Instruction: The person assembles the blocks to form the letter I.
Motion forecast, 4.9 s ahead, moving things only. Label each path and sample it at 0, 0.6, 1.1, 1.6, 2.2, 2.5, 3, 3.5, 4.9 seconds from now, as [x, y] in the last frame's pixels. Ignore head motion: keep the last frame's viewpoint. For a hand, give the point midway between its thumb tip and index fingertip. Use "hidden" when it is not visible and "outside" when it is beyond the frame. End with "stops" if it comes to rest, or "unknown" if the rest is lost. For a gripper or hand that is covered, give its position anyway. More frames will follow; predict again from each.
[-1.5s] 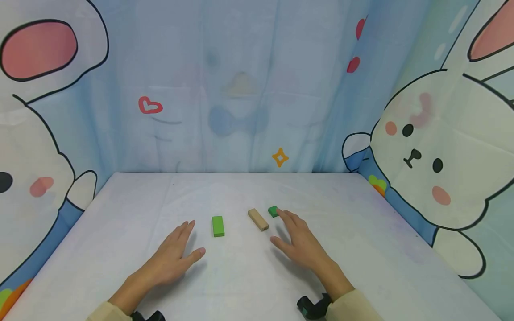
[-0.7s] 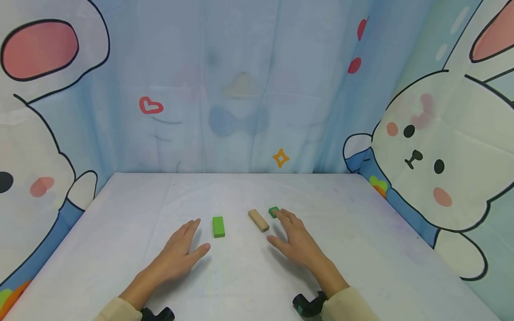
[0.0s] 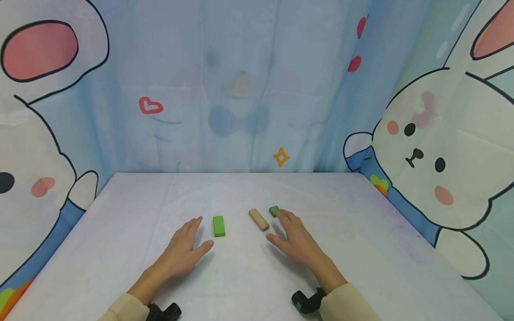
left hand: [222, 226] [227, 224] [231, 224] stops
right hand: [284, 220] [282, 220] [279, 218] [279, 217] [276, 216] [276, 216] [274, 216] stops

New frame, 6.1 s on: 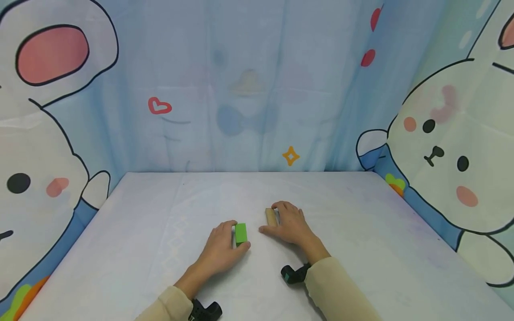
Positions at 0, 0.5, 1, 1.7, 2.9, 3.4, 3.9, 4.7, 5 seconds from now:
light green rectangular block: [241, 234] [248, 242] [256, 251] [258, 258] stops
left hand: [257, 230] [264, 238] [272, 247] [274, 253] [271, 258] stops

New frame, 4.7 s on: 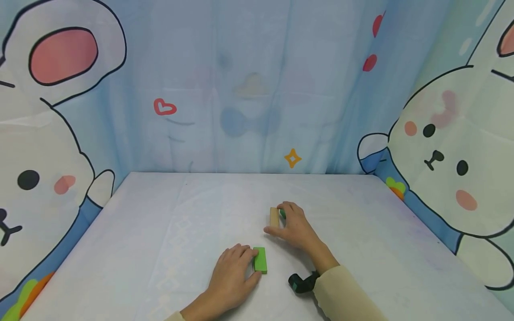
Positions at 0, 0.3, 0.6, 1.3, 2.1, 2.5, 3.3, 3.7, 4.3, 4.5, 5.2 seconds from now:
long natural wood block: [275, 218] [274, 219] [274, 219] [271, 220] [267, 222] [264, 226] [260, 229] stops
right hand: [285, 216] [285, 216] [285, 217] [282, 217] [278, 219] [275, 223] [271, 227] [273, 223] stops

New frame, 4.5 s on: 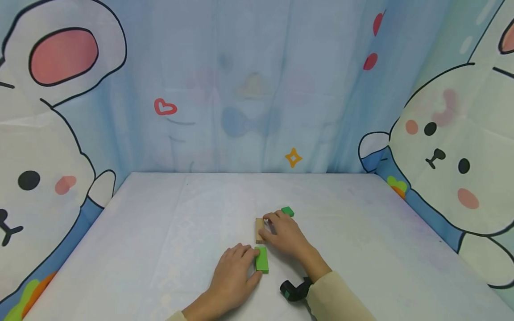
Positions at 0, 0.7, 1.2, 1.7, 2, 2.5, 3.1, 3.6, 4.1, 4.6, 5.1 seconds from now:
right hand: [276, 222] [276, 224] [276, 226] [275, 227] [275, 228] [275, 228] [275, 227] [276, 224] [283, 217] [290, 210] [298, 205]

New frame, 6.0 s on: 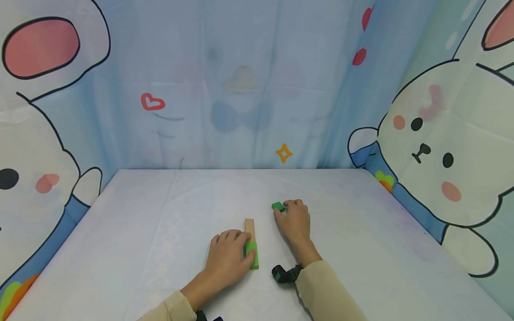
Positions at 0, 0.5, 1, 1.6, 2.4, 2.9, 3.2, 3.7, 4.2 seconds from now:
small dark green block: [279, 207] [278, 207] [276, 206] [274, 205] [265, 205] [254, 207] [250, 207] stops
right hand: [294, 206] [294, 206] [292, 205] [290, 204] [281, 204] [270, 204] [266, 204] stops

